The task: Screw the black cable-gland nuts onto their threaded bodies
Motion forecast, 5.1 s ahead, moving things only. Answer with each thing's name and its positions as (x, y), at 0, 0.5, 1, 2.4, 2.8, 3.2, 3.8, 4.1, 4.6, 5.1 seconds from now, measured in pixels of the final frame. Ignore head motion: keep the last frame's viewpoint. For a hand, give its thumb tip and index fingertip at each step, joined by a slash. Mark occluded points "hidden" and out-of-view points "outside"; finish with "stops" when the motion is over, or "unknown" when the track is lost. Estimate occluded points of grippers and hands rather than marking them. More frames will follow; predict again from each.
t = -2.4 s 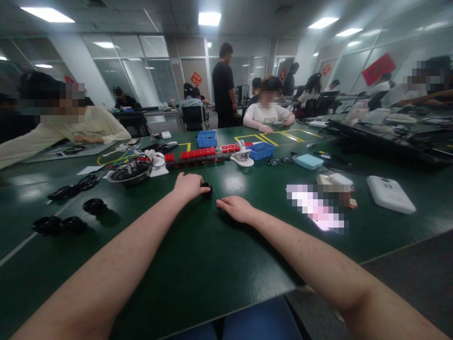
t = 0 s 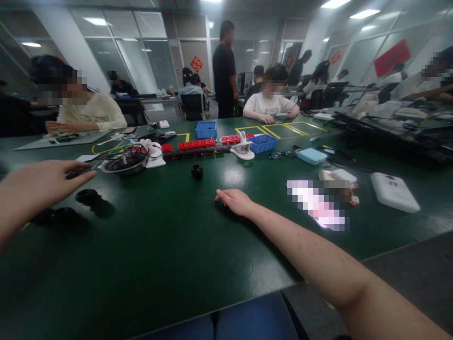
black cable gland: (88, 197) (88, 197) (89, 195) (215, 185) (220, 179) (217, 172) (211, 170) stops

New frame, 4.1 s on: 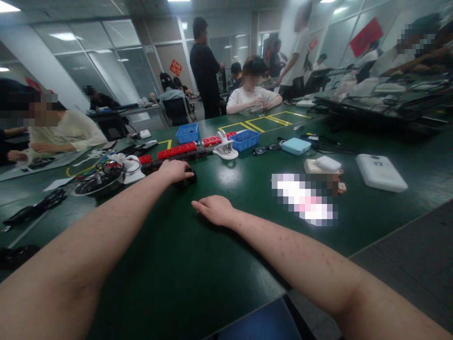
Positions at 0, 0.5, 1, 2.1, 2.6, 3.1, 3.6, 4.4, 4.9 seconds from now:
black cable gland: outside outside outside outside outside (42, 226) (142, 245) (155, 249) (120, 225)
left hand: (194, 175)/(189, 170) (119, 175)/(104, 165) outside outside (13, 262)/outside (60, 231)/(57, 215) (153, 257)/(151, 215) (145, 223)/(166, 226) (131, 219)/(132, 211)
right hand: (191, 203)/(199, 215) (191, 203)/(199, 215) (193, 201)/(201, 212) (206, 201)/(209, 208) unknown

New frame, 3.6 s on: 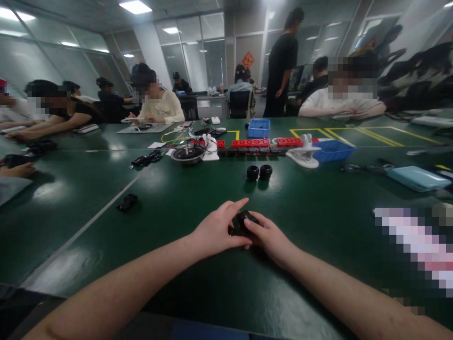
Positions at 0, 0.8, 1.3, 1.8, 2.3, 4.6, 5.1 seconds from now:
black cable gland: (241, 223) (248, 230) (226, 197) hidden hidden (262, 189) (262, 189)
left hand: (248, 237)/(248, 199) (237, 203)/(255, 214) (235, 196)/(230, 188) (170, 171)/(162, 173) (218, 173)/(211, 169) unknown
right hand: (243, 221)/(240, 216) (250, 226)/(248, 217) (255, 227)/(256, 201) (256, 231)/(248, 215) (262, 216)/(251, 211) (270, 214)/(257, 214) (263, 217)/(254, 224)

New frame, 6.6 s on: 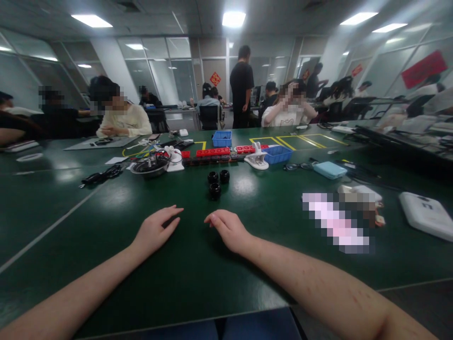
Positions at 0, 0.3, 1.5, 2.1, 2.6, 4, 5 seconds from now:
black cable gland: (213, 178) (213, 178) (213, 178) (213, 178) (213, 178) (213, 178) (200, 176)
black cable gland: (168, 222) hidden hidden hidden (212, 182) stops
left hand: (179, 219)/(182, 210) (223, 223)/(229, 208) (234, 182)/(231, 176) (220, 165)/(215, 156) (204, 170)/(203, 171) (200, 164)/(204, 166) (201, 168)/(201, 173)
right hand: (212, 215)/(205, 222) (239, 203)/(230, 189) (234, 190)/(227, 190) (234, 191)/(227, 188) (229, 192)/(227, 189) (224, 170)/(228, 167) (229, 168)/(227, 168)

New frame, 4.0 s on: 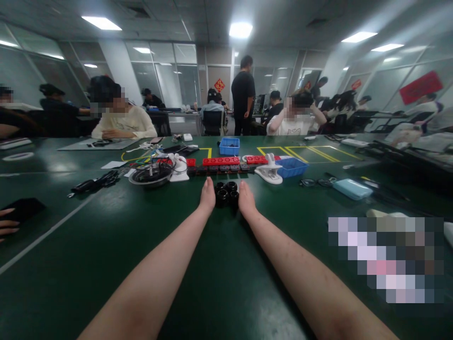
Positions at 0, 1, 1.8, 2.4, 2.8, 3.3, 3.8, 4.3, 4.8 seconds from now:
black cable gland: (221, 188) (207, 189) (209, 193) (211, 279) (239, 287) (237, 283) (234, 267) stops
left hand: (209, 177)/(212, 177) (210, 182)/(208, 185) (213, 185)/(209, 189) (220, 264)/(223, 266) (240, 268)/(249, 277) (243, 316)/(242, 274) (237, 288)/(236, 258) (236, 283)/(234, 259) (237, 285)/(236, 250)
right hand: (236, 184)/(239, 180) (242, 182)/(238, 182) (242, 182)/(236, 183) (236, 184)/(238, 180) (248, 194)/(243, 193) (244, 246)/(233, 235) (228, 281)/(224, 252) (229, 279)/(224, 260) (232, 274)/(225, 251)

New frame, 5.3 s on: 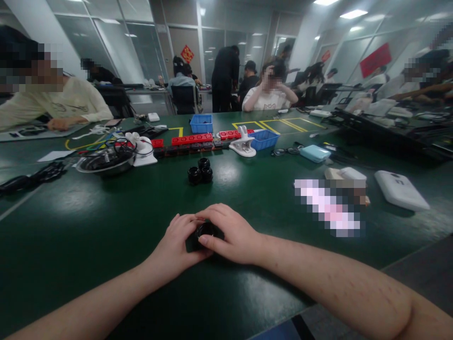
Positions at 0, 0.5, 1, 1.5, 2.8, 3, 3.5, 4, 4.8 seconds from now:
black cable gland: (204, 235) (203, 234) (206, 234) (203, 228) (203, 229) (204, 230) (203, 230) (202, 232) (194, 236)
left hand: (209, 249)/(208, 225) (203, 251)/(204, 226) (205, 247)/(206, 229) (205, 240)/(206, 223) (206, 243)/(203, 226) stops
right hand: (199, 241)/(195, 222) (199, 243)/(195, 222) (199, 243)/(195, 220) (199, 237)/(197, 221) (204, 233)/(213, 238) (208, 219)/(207, 213) (201, 242)/(196, 216) (205, 236)/(193, 221) (198, 242)/(183, 234)

